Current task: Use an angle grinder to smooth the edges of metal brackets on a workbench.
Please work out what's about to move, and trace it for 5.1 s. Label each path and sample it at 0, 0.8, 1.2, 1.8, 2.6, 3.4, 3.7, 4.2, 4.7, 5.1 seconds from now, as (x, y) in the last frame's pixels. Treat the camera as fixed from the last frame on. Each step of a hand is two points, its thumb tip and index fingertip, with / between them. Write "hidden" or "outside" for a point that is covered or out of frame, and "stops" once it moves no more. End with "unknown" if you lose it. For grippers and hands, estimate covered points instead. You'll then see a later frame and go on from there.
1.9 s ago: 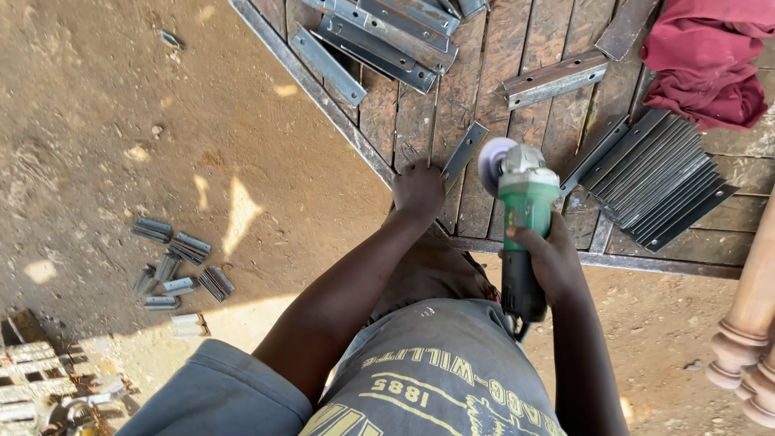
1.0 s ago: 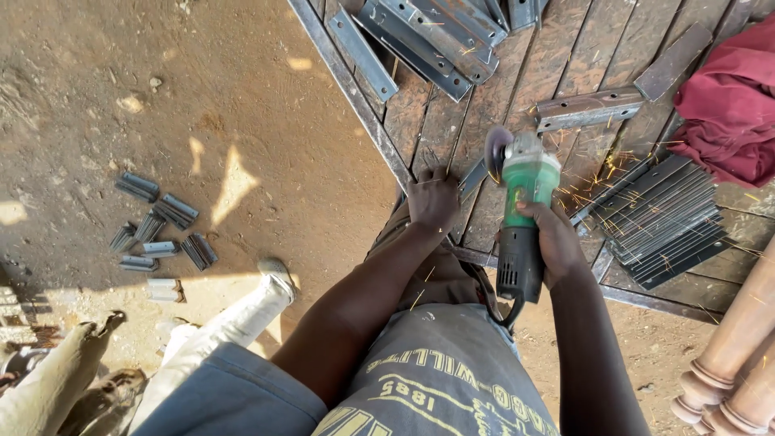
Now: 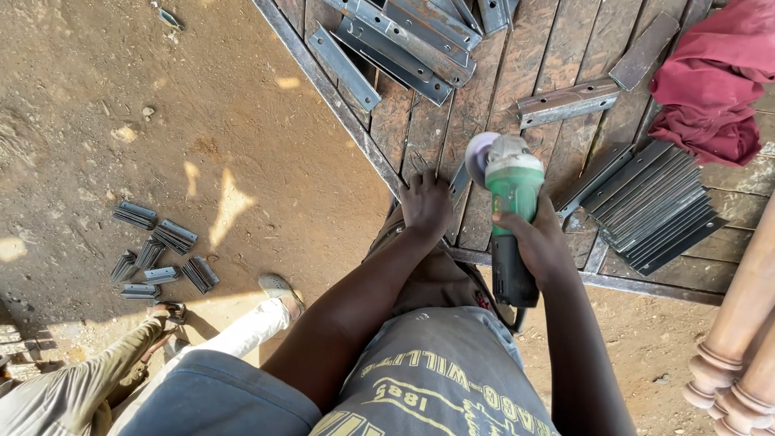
green angle grinder: (512, 211) (541, 266) (516, 241) (508, 209) (511, 234) (518, 229) (548, 231) (534, 243) (499, 198) (517, 224)
metal angle bracket with holes: (460, 178) (458, 164) (457, 161) (455, 164) (458, 160) (455, 156) (458, 157) (451, 167) stops
left hand: (452, 186)/(440, 189) (443, 175)/(426, 170) (444, 192)/(436, 183) (437, 188)/(439, 182) (434, 188)/(436, 185) (436, 190)/(435, 184) (440, 191)/(438, 183) (447, 191)/(430, 180) (445, 190)/(430, 178) (440, 189)/(429, 179)
right hand: (492, 206)/(515, 196) (522, 263)/(531, 259) (497, 238)/(509, 232) (484, 201)/(499, 202) (511, 228)/(495, 236) (534, 232)/(493, 224) (559, 235)/(524, 229) (521, 252)/(530, 241) (478, 205)/(513, 187) (502, 230)/(526, 219)

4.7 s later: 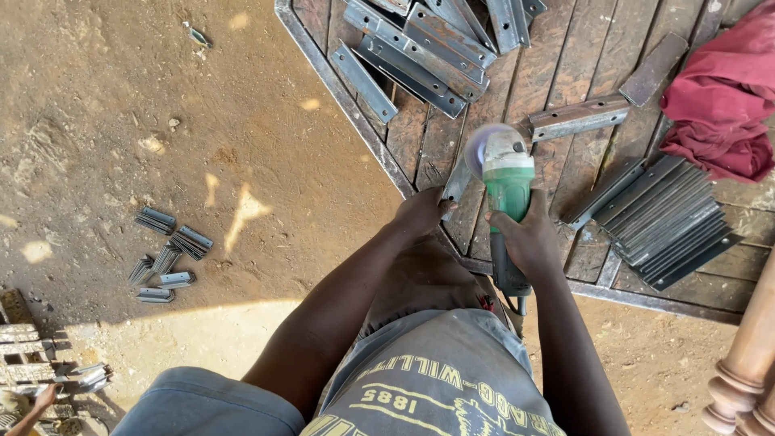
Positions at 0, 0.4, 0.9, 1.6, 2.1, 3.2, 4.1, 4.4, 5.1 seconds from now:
green angle grinder: (509, 206) (527, 232) (563, 284) (553, 302) (535, 279) (546, 265) (520, 253) (526, 254) (559, 272)
metal angle bracket with holes: (459, 179) (459, 176) (461, 187) (453, 203) (450, 192) (448, 193) (460, 205) (459, 202) (462, 212)
left hand: (456, 199)/(442, 188) (451, 199)/(440, 189) (454, 217)/(436, 216) (456, 188)/(464, 171) (443, 211)/(437, 194) (467, 200)/(456, 193) (455, 232)/(448, 224) (452, 231)/(444, 223) (458, 224)/(461, 215)
right hand: (489, 212)/(523, 195) (512, 237)/(536, 227) (544, 278)/(563, 281) (533, 298)/(551, 297) (516, 281)/(541, 275) (528, 262)/(547, 248) (506, 255)/(523, 238) (507, 250)/(533, 238) (537, 272)/(559, 264)

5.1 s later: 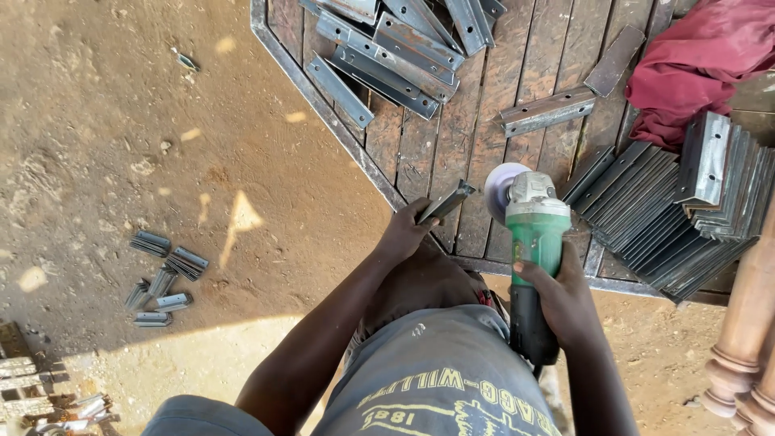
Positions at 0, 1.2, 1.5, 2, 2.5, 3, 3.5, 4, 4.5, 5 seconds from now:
green angle grinder: (534, 254) (558, 337) (546, 334) (522, 328) (518, 300) (481, 262) (477, 241) (471, 237) (493, 277) (494, 277)
metal angle bracket with holes: (442, 206) (479, 243) (474, 226) (463, 198) (434, 195) (437, 200) (435, 202) (431, 205) (436, 201) (440, 211)
left hand: (439, 217)/(441, 209) (471, 262)/(469, 244) (461, 246)/(461, 230) (453, 213)/(453, 215) (435, 198)/(428, 192) (431, 195)/(423, 213) (433, 201)/(423, 203) (424, 200)/(420, 192) (432, 197)/(425, 204) (443, 202)/(436, 229)
right hand: (511, 255)/(535, 247) (529, 345)/(567, 326) (521, 339)/(554, 330) (504, 334)/(514, 325) (517, 302)/(507, 299) (472, 257)/(477, 260) (454, 224)/(466, 235) (449, 220)/(463, 232) (499, 274)/(477, 277) (504, 275)/(474, 271)

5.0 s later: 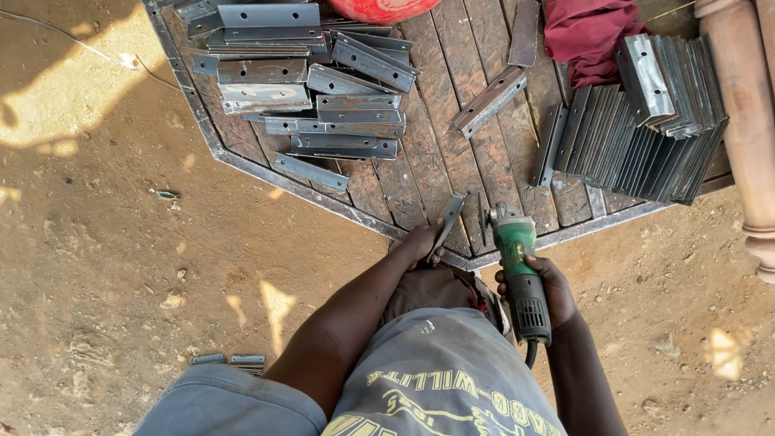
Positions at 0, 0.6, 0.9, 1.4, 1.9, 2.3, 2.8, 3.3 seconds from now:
green angle grinder: (518, 264) (503, 250) (500, 244) (507, 252) (506, 250) (502, 245) (529, 251) (523, 257)
metal angle bracket with holes: (444, 225) (440, 227) (440, 225) (439, 226) (442, 225) (441, 225) (438, 204) (441, 207)
left hand: (442, 217)/(448, 242) (439, 216)/(443, 240) (439, 218)/(443, 239) (439, 215)/(443, 234) (440, 215)/(446, 235) (439, 215)/(445, 230) (421, 215)/(420, 214) (419, 214)/(425, 205)
right hand: (526, 259)/(499, 266) (489, 253)/(496, 247) (480, 247)/(488, 244) (487, 254)/(496, 249) (484, 249)/(503, 251) (481, 248)/(502, 246) (521, 252)/(525, 247) (525, 254)/(510, 260)

